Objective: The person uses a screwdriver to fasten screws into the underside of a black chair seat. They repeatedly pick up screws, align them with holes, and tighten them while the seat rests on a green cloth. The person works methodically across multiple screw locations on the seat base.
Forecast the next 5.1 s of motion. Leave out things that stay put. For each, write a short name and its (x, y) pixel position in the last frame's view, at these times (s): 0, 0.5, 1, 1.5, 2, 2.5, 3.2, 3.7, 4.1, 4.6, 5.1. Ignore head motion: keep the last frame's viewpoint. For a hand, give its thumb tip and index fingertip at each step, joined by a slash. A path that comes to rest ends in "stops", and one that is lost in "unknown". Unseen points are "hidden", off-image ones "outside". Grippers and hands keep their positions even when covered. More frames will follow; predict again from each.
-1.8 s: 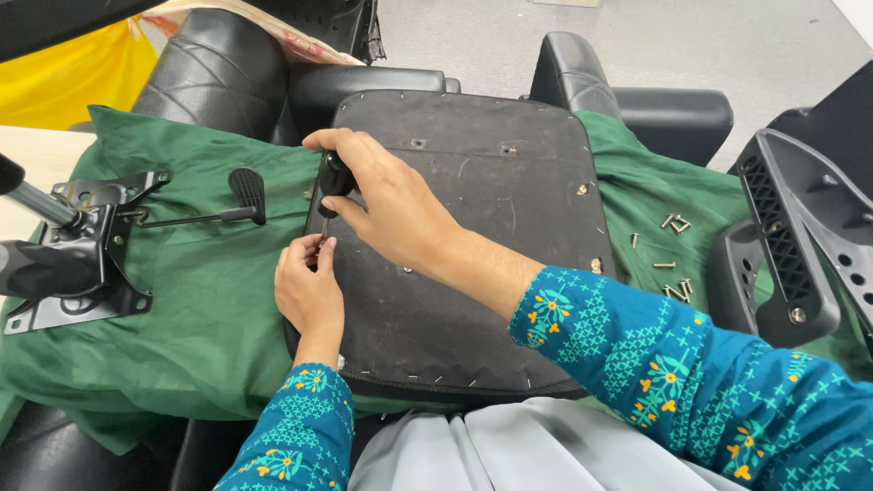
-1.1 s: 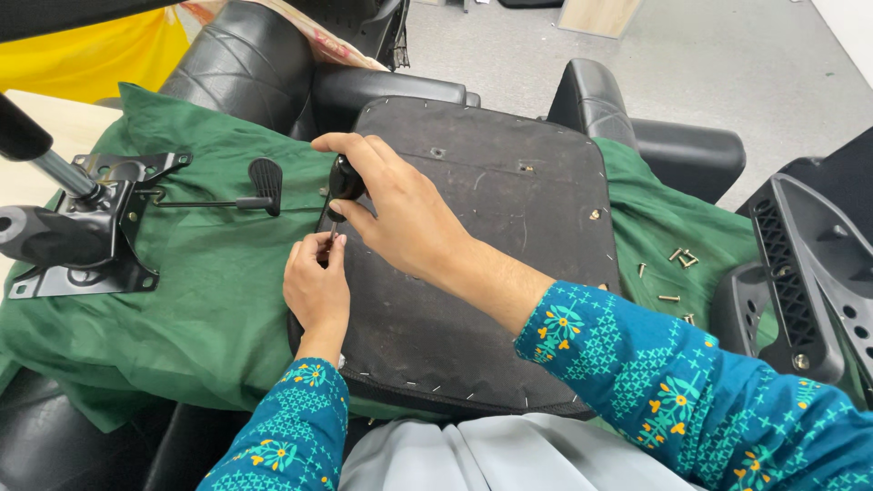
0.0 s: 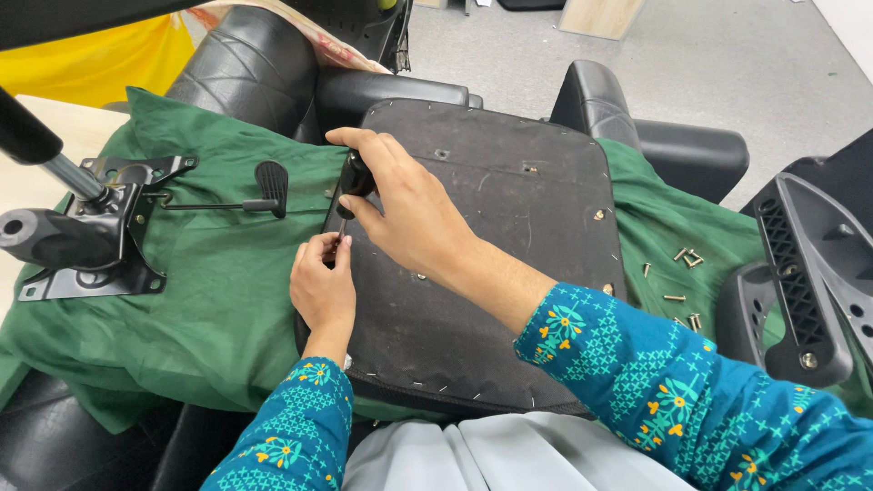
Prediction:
black-handled screwdriver: (352, 191) (351, 189) (349, 190) (341, 198) (339, 199) (334, 197) (338, 189) (419, 236) (413, 262) stops
right hand: (347, 201)/(333, 134) (340, 173)/(333, 116) (326, 167)/(314, 126) (330, 179)/(313, 135) (325, 180)/(301, 133) (320, 177)/(292, 128) (334, 200)/(315, 129) (437, 240)/(446, 241) (425, 297)/(426, 280) (428, 290)/(426, 278) (432, 285)/(429, 274)

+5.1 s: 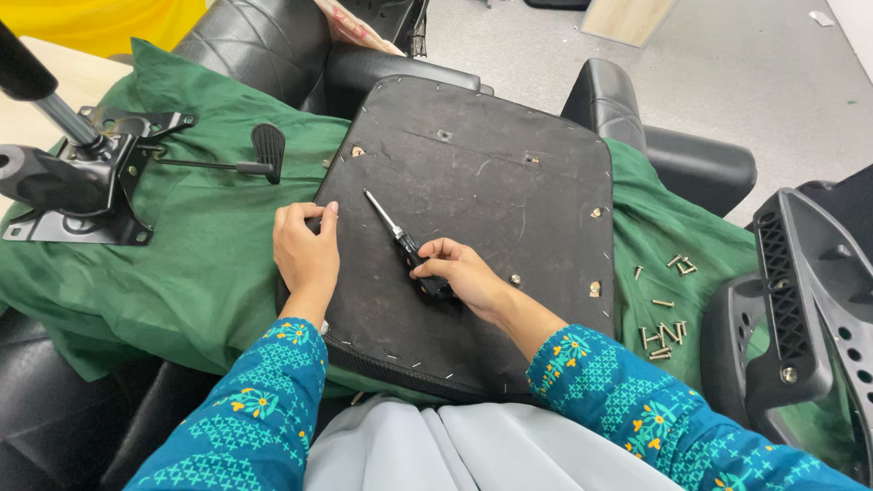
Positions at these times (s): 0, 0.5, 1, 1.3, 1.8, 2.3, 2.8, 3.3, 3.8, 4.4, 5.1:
black-handled screwdriver: (405, 245) (404, 247) (407, 246) (406, 246) (405, 247) (407, 247) (412, 240) (429, 247) (428, 246) (367, 137) (346, 148)
left hand: (332, 204)/(319, 215) (330, 215)/(332, 200) (337, 206)/(316, 216) (333, 209)/(326, 216) (330, 213)/(318, 216) (333, 212)/(320, 218) (331, 215)/(334, 203) (339, 209)/(329, 214) (340, 212)/(335, 209) stops
right hand: (421, 267)/(419, 257) (421, 269)/(418, 257) (422, 268)/(421, 257) (422, 267)/(420, 258) (421, 271)/(420, 261) (422, 267)/(422, 259) (430, 262)/(424, 242) (441, 276)/(435, 249) (441, 276)/(437, 248) (349, 153)/(354, 93) (334, 163)/(331, 110)

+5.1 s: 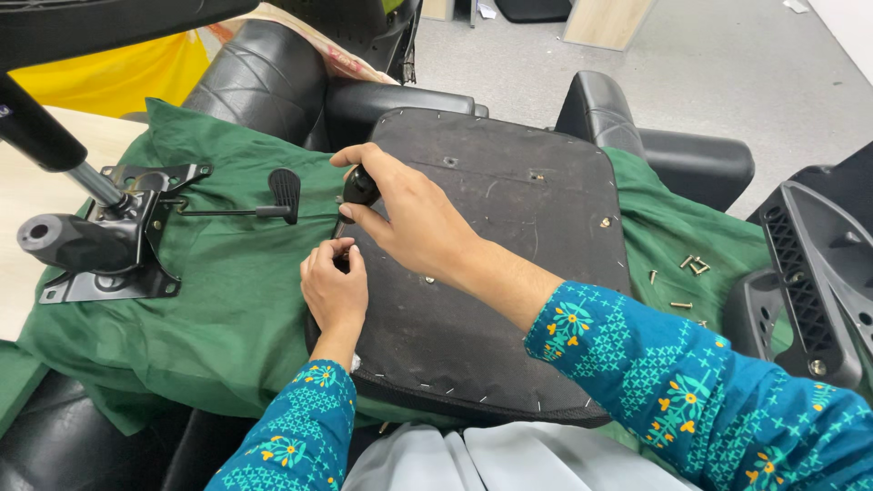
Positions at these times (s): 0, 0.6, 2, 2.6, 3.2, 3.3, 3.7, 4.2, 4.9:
black-handled screwdriver: (356, 195) (357, 196) (357, 196) (356, 201) (347, 203) (349, 206) (362, 206) (364, 205) (413, 242)
right hand: (346, 211)/(339, 161) (346, 206)/(346, 159) (337, 176)/(345, 139) (353, 178)/(334, 123) (332, 198)/(314, 155) (328, 199)/(321, 165) (366, 191)/(347, 147) (349, 201)/(335, 145) (449, 226)/(458, 224)

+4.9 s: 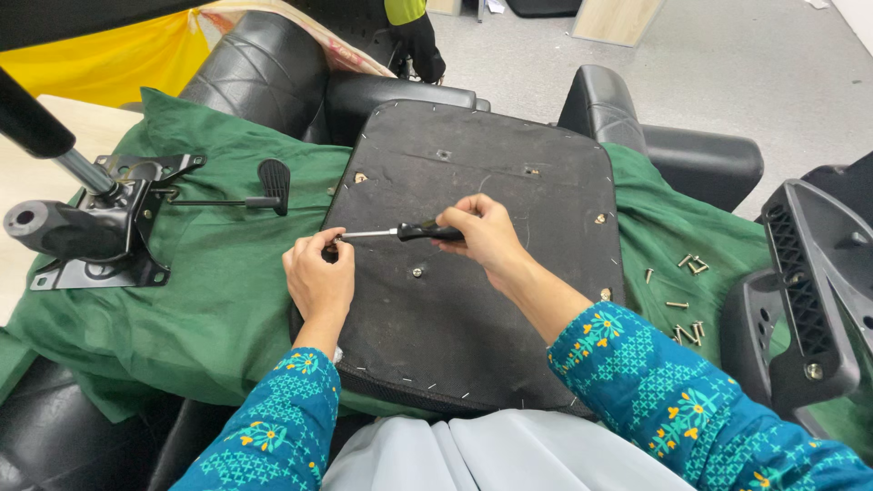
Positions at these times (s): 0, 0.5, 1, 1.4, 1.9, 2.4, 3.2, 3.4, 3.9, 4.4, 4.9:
black-handled screwdriver: (406, 232) (468, 265) (485, 278) (485, 283) (482, 283) (481, 290) (486, 288) (488, 289) (470, 248) (386, 201) (373, 185)
left hand: (341, 242)/(342, 234) (343, 234)/(333, 237) (341, 235)/(341, 227) (341, 232)/(328, 237) (334, 243)/(340, 236) (354, 236)/(312, 228) (375, 249)/(315, 235) (371, 252)/(315, 239) (345, 243)/(344, 242) (352, 247)/(347, 239) (355, 245)/(344, 242)
right hand: (442, 216)/(451, 215) (499, 278)/(486, 261) (509, 289)/(494, 281) (509, 294)/(494, 287) (507, 291)/(498, 286) (504, 296)/(495, 292) (512, 296)/(499, 293) (515, 297)/(502, 293) (466, 269)/(462, 237) (371, 211)/(380, 180) (353, 197)/(366, 167)

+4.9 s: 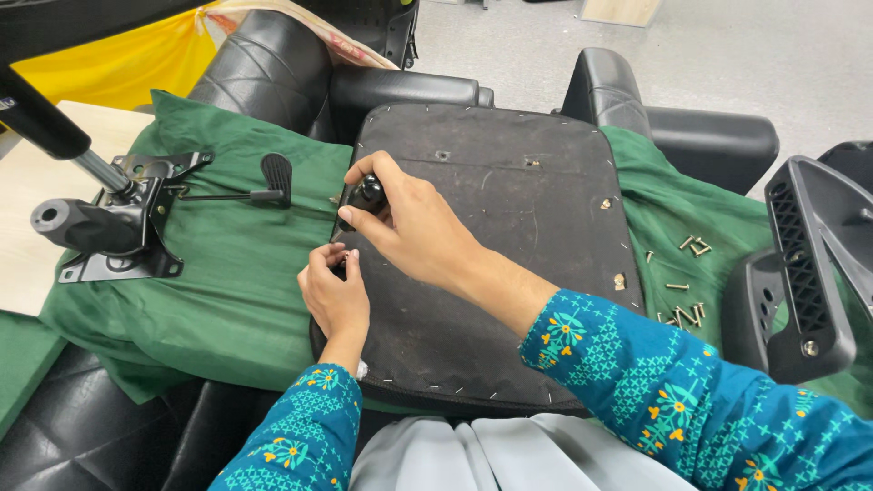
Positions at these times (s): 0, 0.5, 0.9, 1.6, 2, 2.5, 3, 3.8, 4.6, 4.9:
black-handled screwdriver: (364, 199) (366, 202) (370, 202) (358, 211) (355, 208) (364, 209) (354, 212) (341, 206) (345, 211) (347, 216)
right hand: (344, 213)/(356, 181) (352, 214)/(363, 186) (353, 212)/(367, 183) (334, 220)/(352, 194) (334, 212)/(346, 179) (345, 207)/(360, 188) (337, 200)/(325, 173) (340, 203)/(315, 158) (333, 205)/(314, 164) (327, 197)/(305, 173)

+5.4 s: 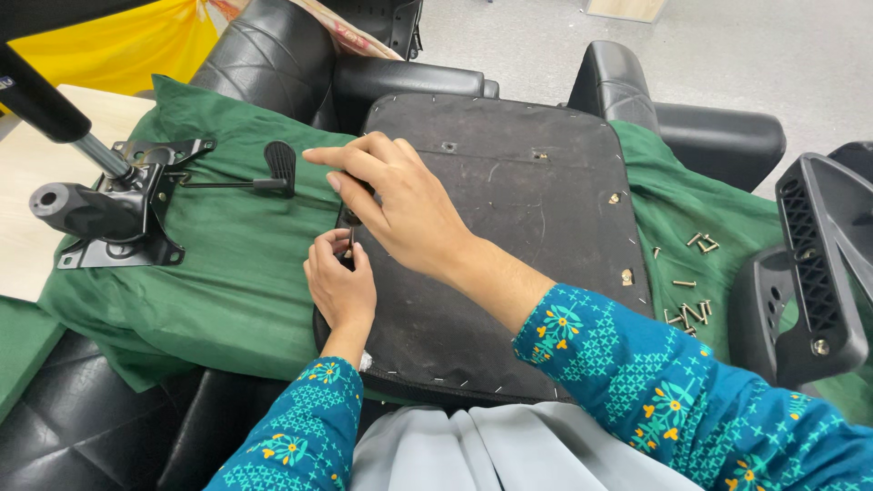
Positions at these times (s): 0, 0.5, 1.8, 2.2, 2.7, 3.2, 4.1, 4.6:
black-handled screwdriver: (349, 207) (355, 203) (355, 198) (361, 202) (357, 186) (354, 185) (347, 198) (345, 199)
right hand: (335, 183)/(312, 153) (341, 192)/(327, 171) (357, 193)/(332, 137) (345, 192)/(340, 166) (343, 180)/(321, 123) (346, 187)/(321, 128) (336, 184)/(307, 141) (330, 185)/(299, 147)

